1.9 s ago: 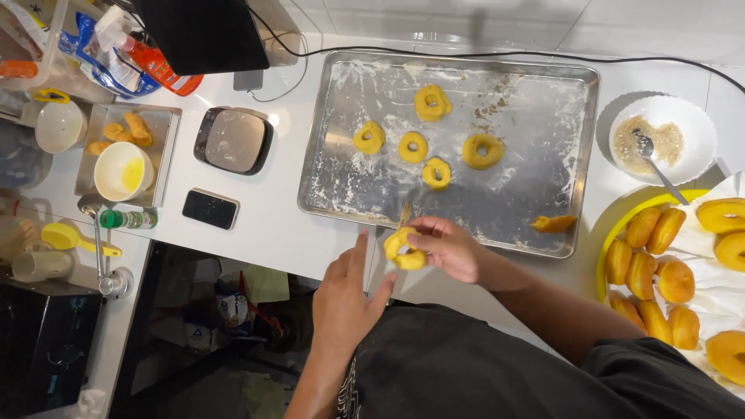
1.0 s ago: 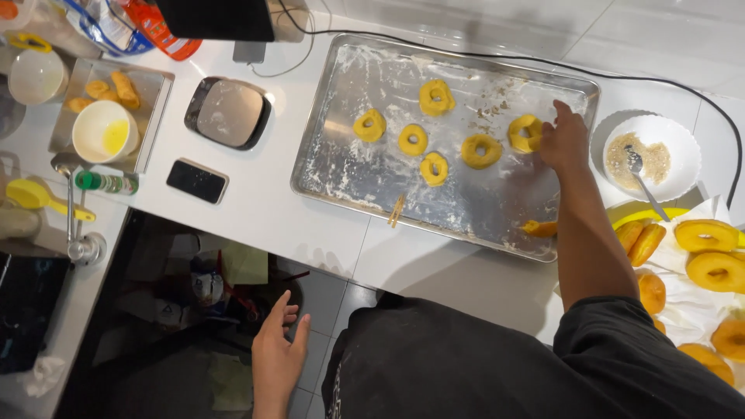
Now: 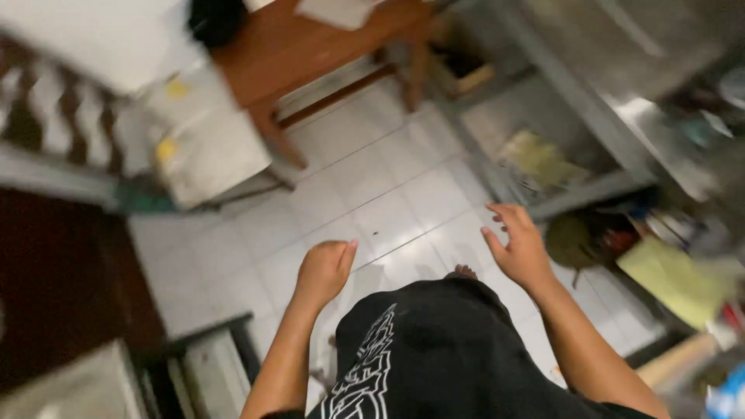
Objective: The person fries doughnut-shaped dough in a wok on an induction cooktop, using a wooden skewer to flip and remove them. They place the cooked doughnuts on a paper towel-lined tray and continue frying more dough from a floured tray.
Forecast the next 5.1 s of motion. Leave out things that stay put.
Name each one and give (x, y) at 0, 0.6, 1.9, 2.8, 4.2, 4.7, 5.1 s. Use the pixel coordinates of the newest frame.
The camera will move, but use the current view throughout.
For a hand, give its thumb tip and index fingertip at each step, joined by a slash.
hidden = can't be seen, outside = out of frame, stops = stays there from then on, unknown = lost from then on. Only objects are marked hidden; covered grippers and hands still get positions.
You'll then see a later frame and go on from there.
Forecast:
raw dough ring: (177, 87) (177, 87) (172, 87) (174, 96) (371, 278) outside outside
raw dough ring: (165, 149) (165, 149) (165, 149) hidden (264, 182) (491, 308) (732, 354)
left hand: (355, 241)/(340, 270) (138, 262)/(146, 277) (189, 254)/(193, 255) (181, 158)/(181, 155) (272, 185)/(278, 176) (484, 299)/(486, 287) (698, 335)/(696, 327)
right hand: (485, 230)/(489, 208) (226, 116)/(219, 105) (182, 89)/(181, 84) (185, 103)/(182, 98) (362, 287)/(398, 271) outside outside

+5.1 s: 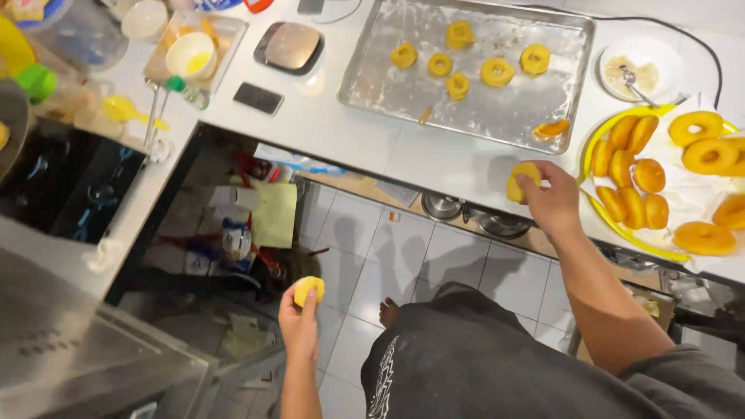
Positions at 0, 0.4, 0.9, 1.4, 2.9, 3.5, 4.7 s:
raw dough ring: (523, 182) (497, 120) (485, 107) stops
raw dough ring: (309, 290) (345, 154) (407, 88) (424, 90) stops
left hand: (310, 290)/(304, 283) (351, 159)/(346, 148) (415, 95)/(409, 83) (422, 93)/(418, 73) (164, 259)/(166, 262) (134, 238)/(134, 242) (164, 235)/(164, 234)
right hand: (522, 175)/(523, 168) (491, 114)/(497, 102) (496, 103)/(506, 71) (504, 100)/(523, 70) (143, 147)/(145, 145) (106, 55)/(105, 51) (214, 129)/(230, 134)

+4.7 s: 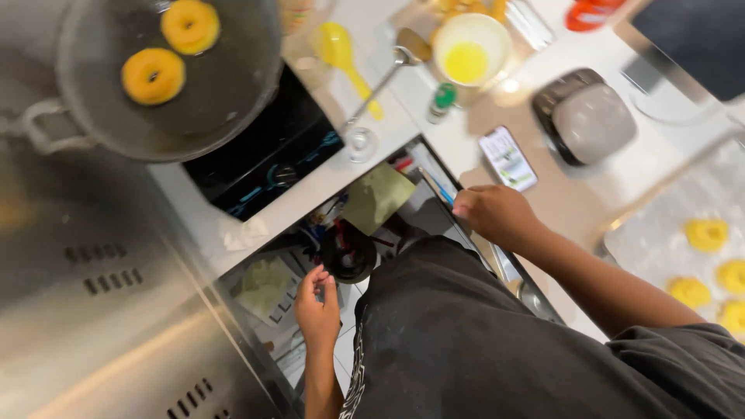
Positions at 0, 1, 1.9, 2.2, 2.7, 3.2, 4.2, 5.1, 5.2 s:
wooden skewer: (686, 332) (686, 332) (695, 334) (692, 339) (654, 319) (601, 291) (147, 34) hidden hidden
wooden skewer: (684, 330) (684, 330) (684, 327) (685, 332) (620, 311) (521, 278) (240, 325) (254, 347) (255, 348)
left hand: (328, 280)/(322, 267) (548, 304)/(560, 297) (664, 331)/(663, 332) (670, 333)/(664, 334) (710, 357)/(701, 368) (504, 284)/(511, 286) (250, 340)/(243, 342) (264, 363)/(243, 370) (262, 367)/(238, 376)
right hand: (458, 205)/(468, 217) (700, 367)/(724, 367) (671, 345)/(679, 345) (675, 346)/(680, 346) (714, 374)/(711, 377) (629, 287)/(657, 278) (160, 15)/(139, 1) (183, 36)/(186, 44) (190, 33)/(188, 46)

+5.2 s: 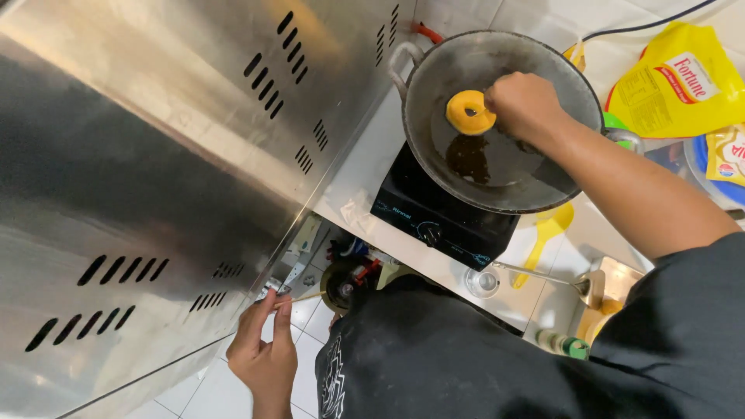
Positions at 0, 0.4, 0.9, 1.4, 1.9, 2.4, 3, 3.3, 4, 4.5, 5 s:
wooden skewer: hidden hidden (502, 155) (506, 170) (502, 163) (472, 142) (541, 97) (542, 119) (529, 154) (527, 164) (522, 145)
golden fried doughnut: (470, 112) (483, 134) (492, 159) (485, 176) (480, 171) (454, 145) (481, 120) stops
golden fried doughnut: (519, 122) (519, 122) (519, 122) (519, 122) (519, 122) (519, 122) (519, 122) (522, 131) (514, 160) (505, 177) (494, 149)
left hand: (287, 306)/(275, 292) (292, 314)/(286, 314) (288, 318)/(282, 318) (288, 319)/(282, 317) (290, 319)/(284, 315) (286, 319)/(283, 319) (284, 319)/(278, 317) (294, 314)/(287, 311) (300, 310)/(295, 311) stops
right hand: (517, 110)/(505, 112) (524, 129)/(506, 127) (540, 147)/(520, 151) (522, 161)/(514, 167) (524, 158)/(509, 160) (492, 136)/(489, 143) (566, 93)/(568, 80) (562, 112)/(570, 99) (543, 145)/(542, 145) (532, 162)/(529, 161) (534, 147)/(529, 146)

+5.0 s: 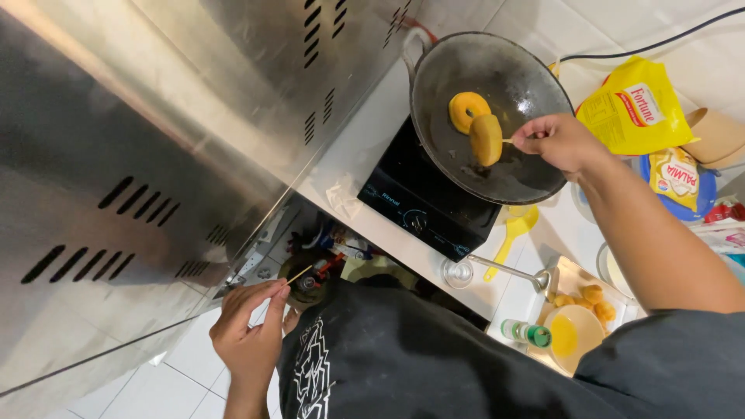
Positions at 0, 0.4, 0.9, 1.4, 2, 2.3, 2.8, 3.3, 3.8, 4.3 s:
wooden skewer: (506, 141) (541, 120) (578, 113) (550, 98) (539, 104) (536, 122) (528, 171) (542, 173) (581, 229) outside
wooden skewer: (299, 275) (302, 267) (305, 262) (308, 264) (314, 253) (321, 247) (331, 243) (343, 237) (346, 264) (352, 410)
golden fried doughnut: (485, 140) (522, 110) (562, 99) (571, 105) (560, 107) (559, 123) (546, 176) (560, 177) (578, 215) outside
left hand: (286, 288)/(282, 288) (288, 279)/(285, 277) (292, 276)/(288, 270) (295, 278)/(290, 273) (299, 267)/(296, 263) (306, 260)/(303, 256) (316, 253)/(312, 249) (327, 246)/(325, 241) (329, 270)/(328, 264) (338, 398)/(337, 399)
right hand: (517, 144)/(512, 143) (543, 122)/(546, 122) (582, 113)/(582, 113) (590, 110)/(594, 110) (582, 110)/(588, 108) (576, 131)/(583, 128) (565, 187)/(567, 185) (578, 194)/(578, 191) (590, 237)/(589, 234) outside

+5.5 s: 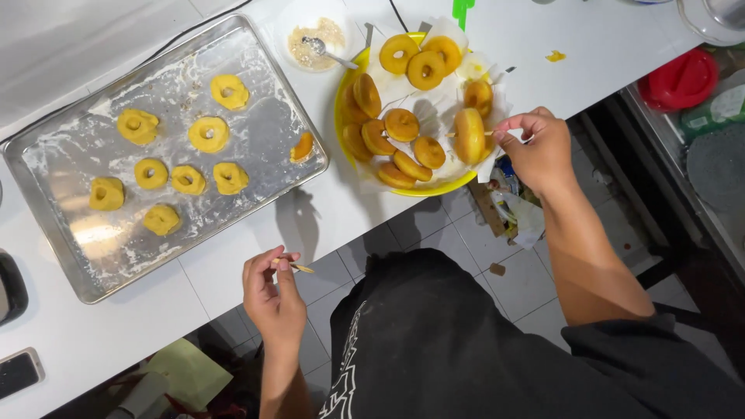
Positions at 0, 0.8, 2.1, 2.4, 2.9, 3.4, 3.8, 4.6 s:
wooden skewer: (489, 133) (505, 25) (485, 16) (487, 21) (465, 66) (469, 100) hidden hidden
golden fried doughnut: (469, 135) (487, 36) (471, 28) (473, 34) (469, 79) (479, 103) (478, 101) (487, 92)
golden fried doughnut: (478, 95) (487, 83) (471, 147) (471, 147) (471, 147) (471, 147) (471, 147) (479, 137)
left hand: (279, 262)/(283, 252) (505, 101)/(461, 106) (387, 89)/(384, 108) (380, 100)/(368, 110) (367, 108)/(376, 96) (407, 112)/(402, 104) (439, 130)/(430, 121) (481, 137)/(467, 116)
right hand: (497, 131)/(496, 131) (512, 20)/(510, 17) (491, 12)/(489, 10) (493, 16)/(492, 14) (461, 59)/(460, 65) (460, 99)/(464, 98) (454, 101)/(454, 98) (475, 70)/(476, 68)

